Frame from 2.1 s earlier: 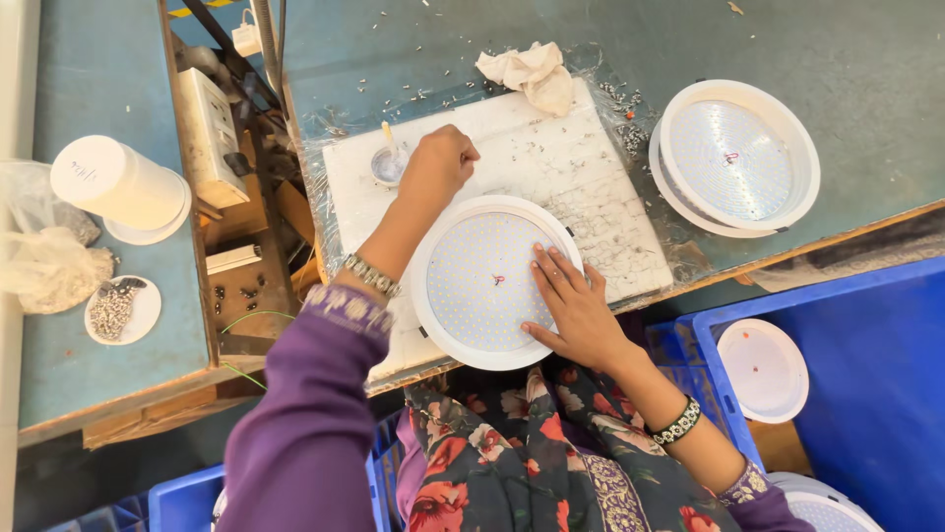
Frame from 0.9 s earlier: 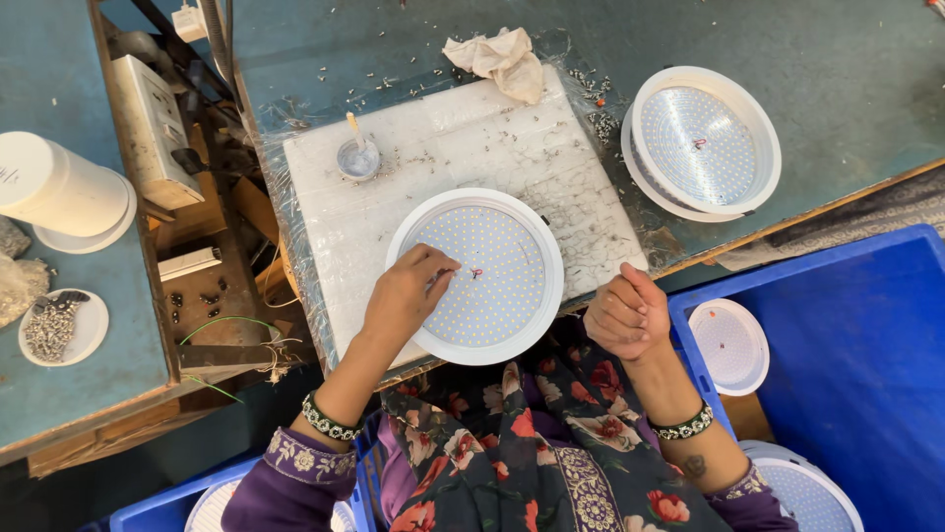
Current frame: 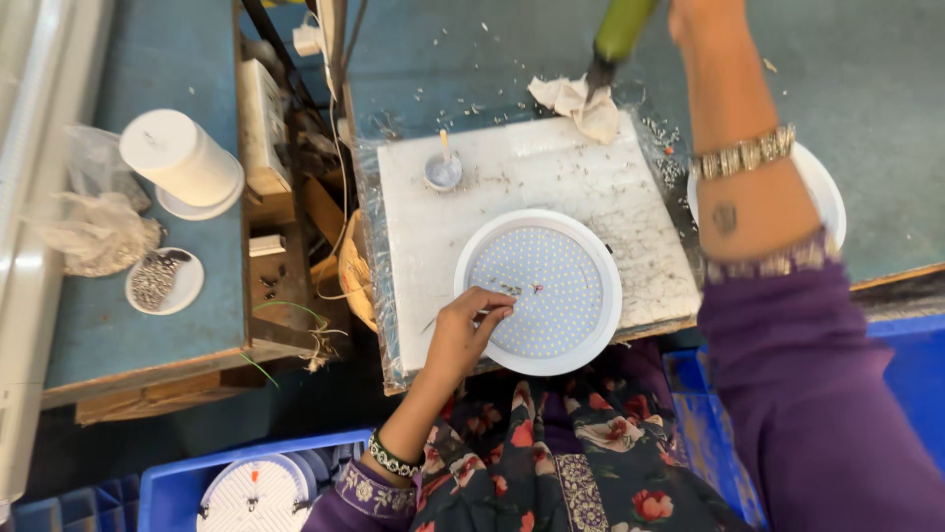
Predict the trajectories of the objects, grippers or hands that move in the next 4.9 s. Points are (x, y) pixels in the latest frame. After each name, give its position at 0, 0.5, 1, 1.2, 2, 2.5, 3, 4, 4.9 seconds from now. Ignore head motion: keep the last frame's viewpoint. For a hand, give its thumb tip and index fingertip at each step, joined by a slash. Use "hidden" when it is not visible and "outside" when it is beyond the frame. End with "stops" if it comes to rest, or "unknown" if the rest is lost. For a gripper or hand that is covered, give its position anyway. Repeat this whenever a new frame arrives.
green electric screwdriver: (662, 58) (762, 205) (741, 212) (736, 206) (641, 200) (634, 206) (615, 187) (600, 178) (603, 181)
left hand: (508, 310)/(510, 300) (568, 326)/(562, 277) (571, 324)/(564, 270) (571, 324)/(567, 267) (528, 284)/(534, 231) (525, 291)/(535, 242) (526, 294)/(534, 245) (525, 299)/(528, 254) (520, 290)/(523, 255)

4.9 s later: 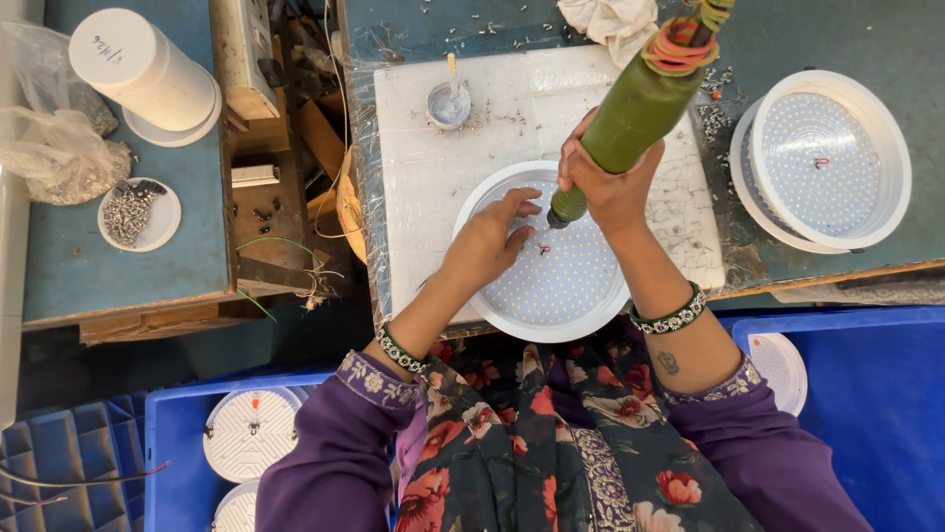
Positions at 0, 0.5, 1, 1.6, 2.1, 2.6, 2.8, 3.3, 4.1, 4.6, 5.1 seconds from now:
green electric screwdriver: (636, 117) (691, 79) (634, 165) (594, 158) (646, 163) (746, 158) (746, 179) (710, 206) (710, 242) (708, 236) (733, 188)
left hand: (529, 233)/(536, 196) (505, 242)/(506, 227) (496, 237)/(491, 233) (518, 268)/(517, 239) (538, 264)/(538, 230) (582, 254)/(592, 218) (589, 261)/(594, 219) (585, 269)/(603, 228) (585, 280)/(606, 234) (573, 298)/(589, 248) (559, 288)/(567, 248)
right hand: (569, 147)/(577, 143) (608, 115)/(615, 107) (574, 193)/(586, 176) (540, 198)/(555, 171) (578, 198)/(590, 171) (650, 182)/(666, 168) (655, 193)/(669, 181) (637, 211)/(654, 203) (637, 239)/(659, 226) (637, 231)/(664, 219) (650, 201)/(669, 192)

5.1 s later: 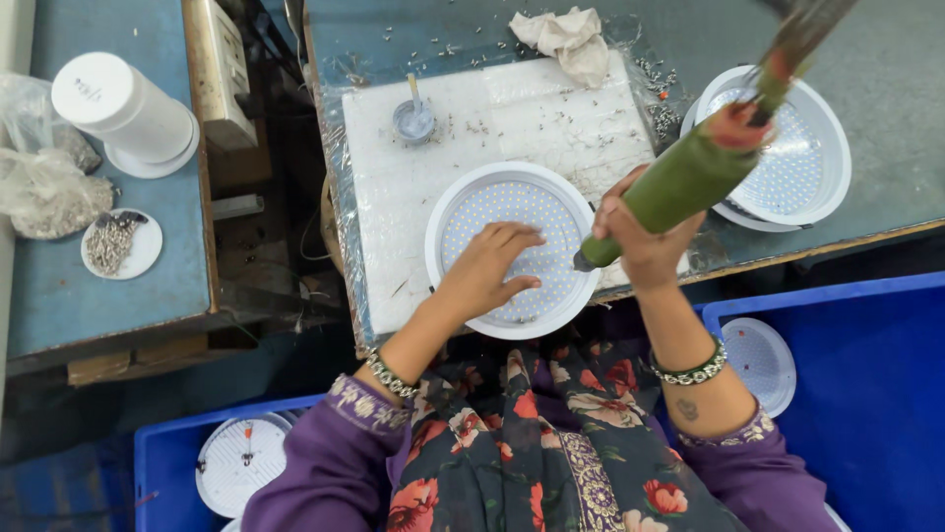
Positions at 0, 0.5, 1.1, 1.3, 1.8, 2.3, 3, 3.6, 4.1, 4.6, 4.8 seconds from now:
green electric screwdriver: (682, 182) (700, 207) (718, 197) (715, 198) (725, 205) (734, 192) (649, 195) (648, 211) (651, 210) (640, 215) (632, 198)
left hand: (536, 293)/(541, 253) (520, 325)/(518, 319) (531, 321)/(530, 314) (529, 297)/(534, 285) (542, 290)/(548, 286) (539, 277)/(546, 275) (533, 271)/(542, 225) (532, 273)/(544, 228) (534, 287)/(542, 233) (532, 297)/(537, 237) (531, 282)/(532, 227)
right hand: (609, 200)/(625, 190) (617, 231)/(633, 217) (626, 226)/(646, 209) (623, 226)/(644, 209) (619, 224)/(642, 208) (623, 208)/(647, 191) (574, 204)/(593, 194) (573, 218)/(594, 204) (574, 216)/(595, 203) (563, 225)/(585, 210) (564, 209)/(583, 198)

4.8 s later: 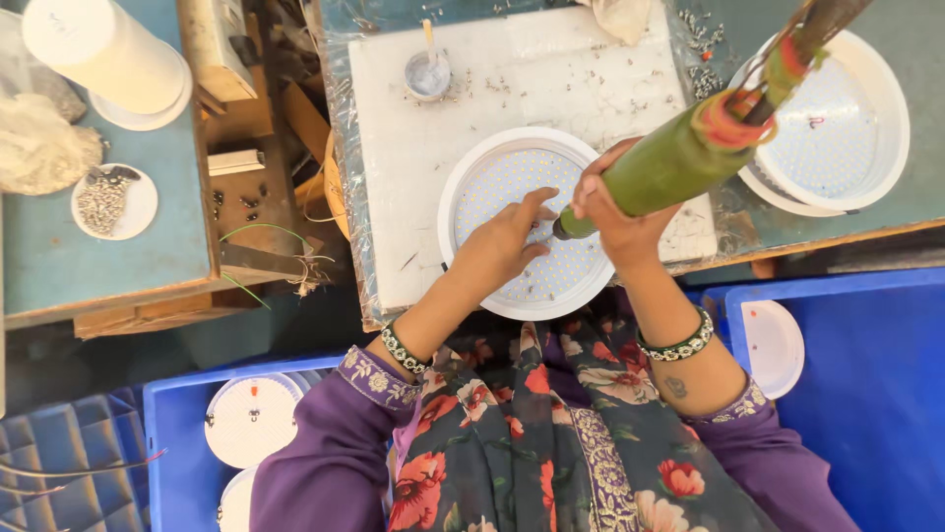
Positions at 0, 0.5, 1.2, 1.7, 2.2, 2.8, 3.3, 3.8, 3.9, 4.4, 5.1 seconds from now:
green electric screwdriver: (664, 166) (695, 147) (755, 144) (741, 137) (656, 74) (648, 72) (654, 58) (683, 117) (689, 116) (703, 125) (712, 146)
left hand: (544, 250)/(550, 193) (515, 231)/(510, 225) (550, 247)/(545, 208) (556, 229)/(548, 179) (546, 173)/(553, 129) (545, 175)/(552, 139) (526, 174)/(523, 149) (502, 217)/(495, 211) (503, 219)/(495, 212) (526, 247)/(523, 215) (530, 244)/(526, 207)
right hand: (588, 174)/(610, 164) (602, 172)/(623, 157) (644, 172)/(667, 152) (629, 155)/(654, 140) (589, 88)/(604, 72) (585, 96)/(594, 84) (584, 77)/(597, 66) (586, 160)/(606, 139) (592, 162)/(612, 140) (593, 166)/(614, 146) (606, 176)/(627, 153)

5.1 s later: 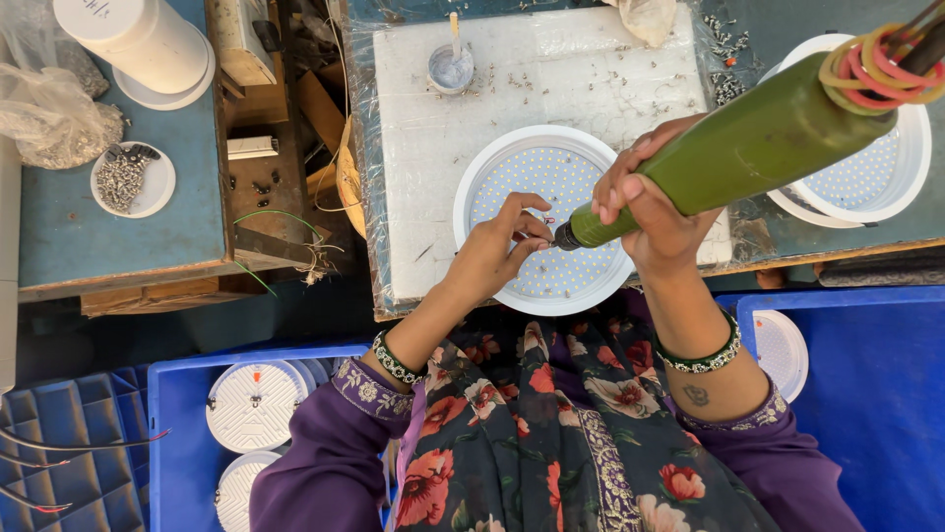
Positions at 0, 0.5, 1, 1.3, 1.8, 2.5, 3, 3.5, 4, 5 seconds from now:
green electric screwdriver: (738, 152) (697, 164) (669, 180) (660, 184) (673, 179) (655, 163) (753, 166) (766, 193) (756, 202) (676, 246)
left hand: (543, 243)/(541, 206) (540, 243)/(541, 203) (534, 246)/(543, 208) (541, 251)/(546, 205) (517, 297)/(527, 261) (518, 299)/(529, 258) (513, 267)/(515, 266) (541, 276)/(539, 261) (549, 281)/(547, 249) (525, 293)/(539, 249)
right hand: (628, 178)/(650, 156) (596, 185)/(624, 160) (585, 192)/(608, 172) (578, 196)/(602, 176) (582, 191)/(607, 172) (577, 185)/(600, 165) (651, 199)/(674, 178) (636, 228)/(661, 199) (637, 230)/(662, 204) (585, 254)/(609, 229)

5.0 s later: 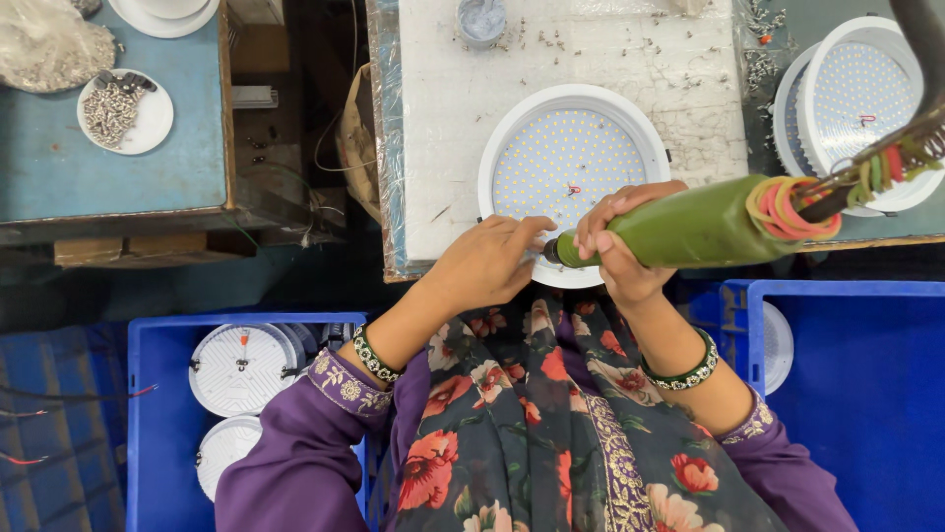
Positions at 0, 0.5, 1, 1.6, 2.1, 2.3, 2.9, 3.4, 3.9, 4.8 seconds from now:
green electric screwdriver: (697, 226) (696, 219) (679, 191) (813, 169) (817, 144) (803, 131) (811, 149) (686, 46) (635, 49) (597, 56)
left hand: (529, 270)/(549, 225) (540, 274)/(548, 213) (540, 271)/(548, 206) (546, 259)/(541, 259) (549, 231)/(547, 219) (549, 231)/(546, 218) (555, 233)/(553, 202) (513, 165)/(513, 114) (497, 165)/(512, 121) (501, 171)/(499, 168)
right hand: (601, 230)/(628, 205) (595, 221)/(623, 200) (596, 202)/(618, 180) (707, 190)/(728, 172) (694, 177)/(716, 154) (682, 161)/(703, 140) (687, 165)/(714, 142) (581, 75)/(602, 55) (554, 75)/(568, 61) (530, 95)/(541, 86)

